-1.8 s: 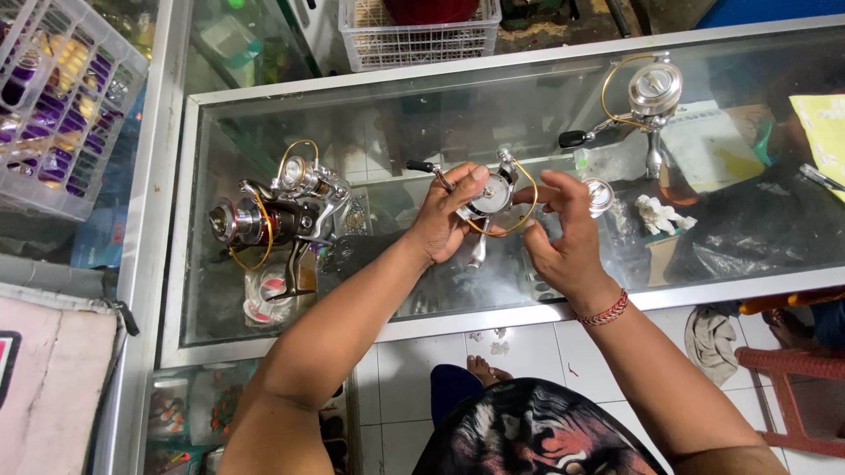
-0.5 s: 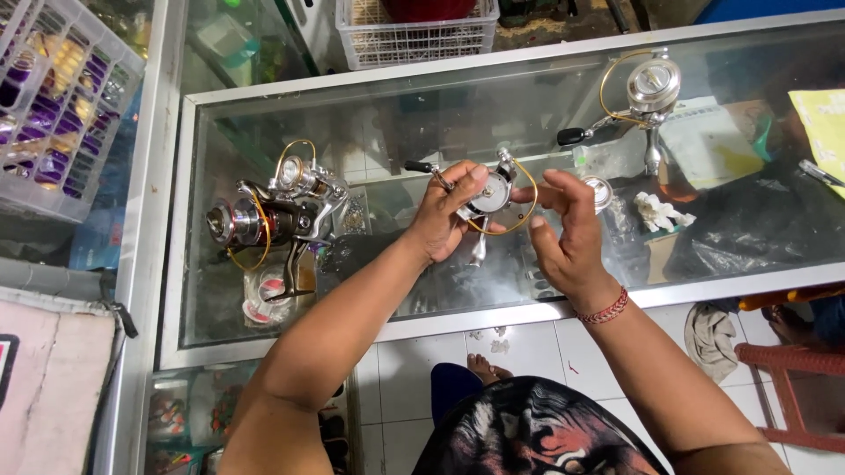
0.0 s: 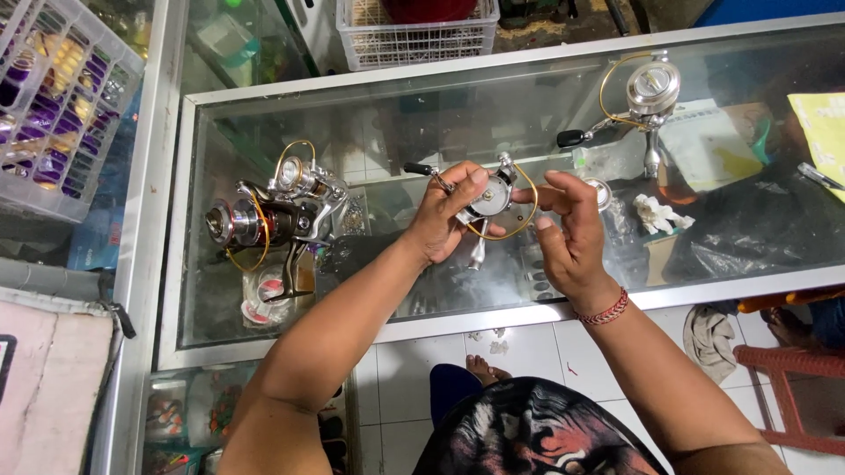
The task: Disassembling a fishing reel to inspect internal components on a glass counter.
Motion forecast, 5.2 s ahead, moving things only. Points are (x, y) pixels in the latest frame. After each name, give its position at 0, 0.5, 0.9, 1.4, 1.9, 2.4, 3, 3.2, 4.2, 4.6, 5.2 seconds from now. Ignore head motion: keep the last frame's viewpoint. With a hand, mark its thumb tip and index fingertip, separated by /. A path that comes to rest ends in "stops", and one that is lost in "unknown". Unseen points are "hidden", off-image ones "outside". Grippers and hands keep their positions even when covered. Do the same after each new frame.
right hand: (540, 217)/(549, 170) (540, 212)/(537, 177) (511, 218)/(516, 195) (506, 220)/(515, 202) (508, 218)/(517, 205) (507, 216)/(524, 190) (510, 219)/(535, 179) (507, 221)/(533, 180) (508, 220)/(530, 190) (521, 210)/(533, 188) (509, 217)/(528, 189)

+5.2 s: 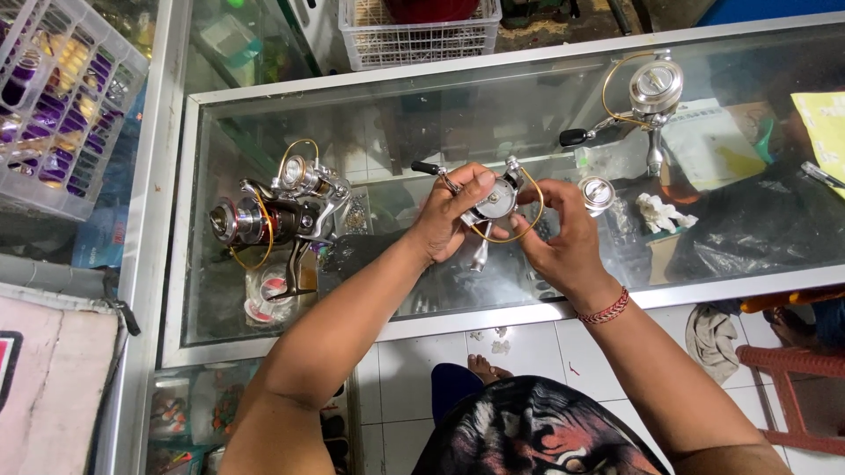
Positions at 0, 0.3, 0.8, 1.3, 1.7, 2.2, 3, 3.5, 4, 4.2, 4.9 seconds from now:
right hand: (512, 215)/(531, 188) (520, 208)/(530, 189) (515, 213)/(522, 197) (514, 212)/(522, 201) (519, 209)/(524, 201) (509, 214)/(518, 206) (516, 209)/(517, 194) (509, 214)/(518, 198) (511, 216)/(519, 205) (512, 216)/(522, 208) (516, 224)/(526, 208)

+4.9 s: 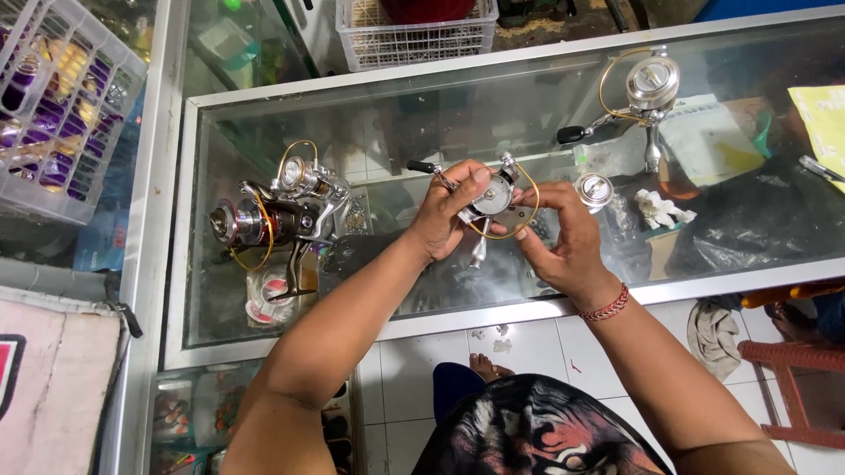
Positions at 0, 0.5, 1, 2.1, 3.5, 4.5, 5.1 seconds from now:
silver spinning reel body with gold bail: (490, 195) (489, 196) (487, 194) (485, 181) (486, 187) (471, 170) (484, 175)
silver crank handle with black knob: (433, 170) (434, 171) (431, 169) (434, 160) (438, 155) (418, 156) (425, 167)
small silver handle screw cap: hidden hidden hidden (509, 212) (521, 209) (524, 183) (529, 181)
left hand: (487, 171)/(498, 179) (486, 172)/(497, 181) (483, 171)/(495, 178) (478, 163)/(497, 167) (480, 162)/(501, 171) (456, 150)/(471, 154) (467, 156)/(482, 156)
right hand: (514, 222)/(524, 206) (504, 218)/(518, 201) (509, 212)/(518, 194) (502, 208)/(510, 198) (505, 214)/(512, 197) (539, 183)/(539, 183) (477, 257)/(474, 221)

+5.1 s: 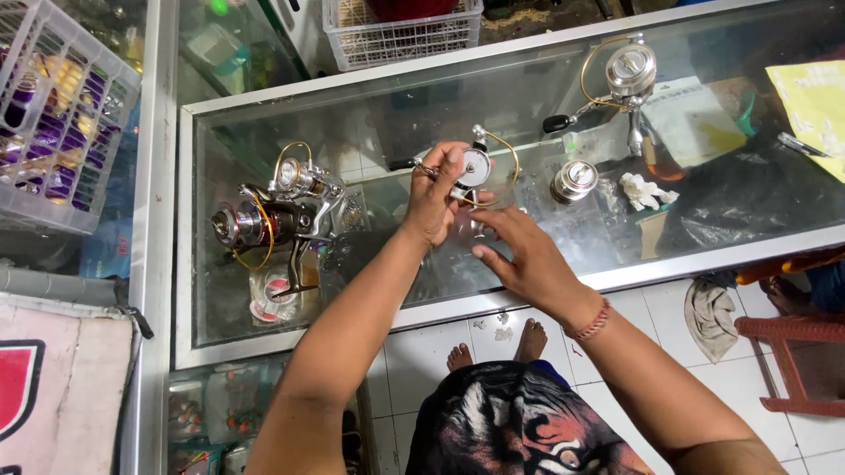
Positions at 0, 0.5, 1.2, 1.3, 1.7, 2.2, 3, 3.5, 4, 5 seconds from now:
silver spinning reel body with gold bail: (471, 169) (488, 173) (478, 182) stops
silver crank handle with black knob: (416, 164) (431, 160) (395, 235) (400, 256) (437, 298) (439, 288) (488, 309) (490, 277) (494, 279) (507, 280)
crumpled white tissue: (644, 193) (644, 193) (644, 193) (644, 193) (644, 193) (644, 193) (644, 193) (638, 186) (621, 198) (542, 272)
left hand: (455, 151)/(470, 151) (459, 167)/(465, 165) (419, 232)/(425, 225) (421, 241)/(425, 233) (451, 280)/(464, 266) (454, 270)/(459, 254) (483, 292)/(501, 268) (489, 285)/(496, 267) (499, 287)/(502, 266) (504, 285)/(507, 268)
right hand: (470, 248)/(464, 213) (483, 239)/(471, 237) (479, 244)/(476, 246) (479, 243)/(480, 245) (477, 241)/(483, 245) (481, 257)/(474, 239) (519, 264)/(513, 264) (636, 188)/(635, 161) (617, 203)/(615, 189) (517, 277)/(512, 273)

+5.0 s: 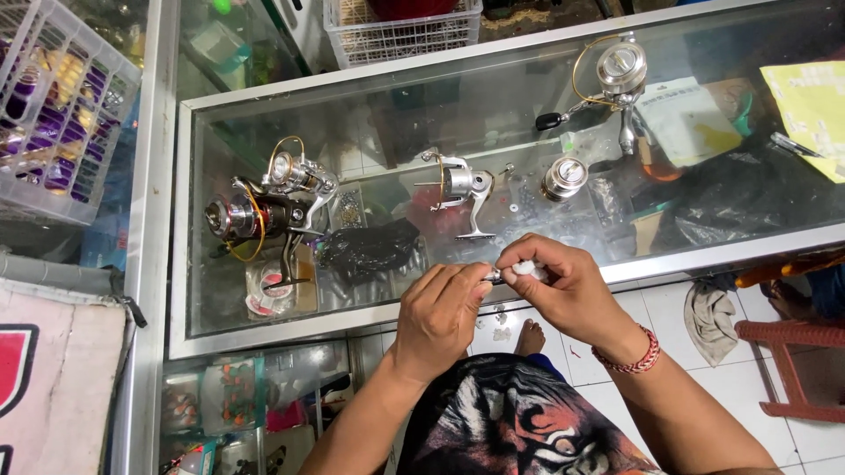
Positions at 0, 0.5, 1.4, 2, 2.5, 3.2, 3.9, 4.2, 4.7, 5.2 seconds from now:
silver spinning reel body with gold bail: (462, 182) (462, 182) (462, 182) (462, 182) (459, 181) (441, 249) (471, 267) (469, 271) (469, 260) (466, 261)
silver crank handle with black knob: (490, 276) (481, 271) (416, 240) (414, 232) (412, 219) (391, 241) stops
crumpled white tissue: (528, 269) (524, 270) (637, 202) (648, 202) (648, 202) (648, 202) (648, 202) (648, 202) (628, 194) (562, 231)
left hand: (490, 282)/(493, 265) (482, 272)/(483, 258) (415, 245)/(416, 233) (410, 236)/(405, 230) (406, 227)/(399, 219) (469, 267)/(453, 220) (484, 294)/(487, 255) (490, 289)/(480, 258) (487, 276)/(478, 252) (484, 280)/(478, 252)
right hand: (504, 274)/(499, 271) (502, 272)/(499, 272) (635, 207)/(626, 191) (573, 223)/(575, 197) (470, 238)/(464, 238) (471, 334)/(467, 327) (492, 238)/(494, 236) (556, 185)/(557, 179) (642, 212)/(624, 193) (570, 238)/(554, 223)

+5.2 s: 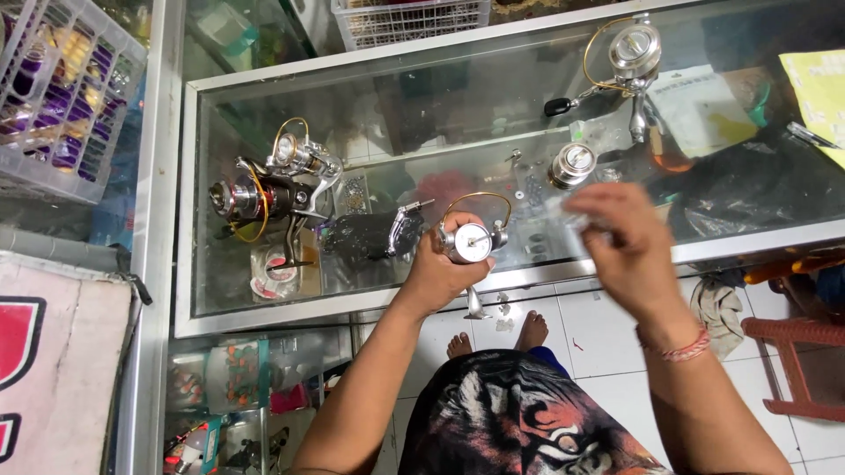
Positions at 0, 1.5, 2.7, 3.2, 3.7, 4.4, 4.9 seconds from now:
crumpled white tissue: (570, 214) (496, 240) (624, 186) (636, 179) (639, 177) (602, 200) (593, 204)
right hand: (578, 224)/(563, 207) (500, 241)/(479, 232) (614, 183)/(619, 185) (632, 184)/(628, 163) (617, 177)/(623, 161) (632, 207)/(600, 191) (632, 172)/(631, 160)

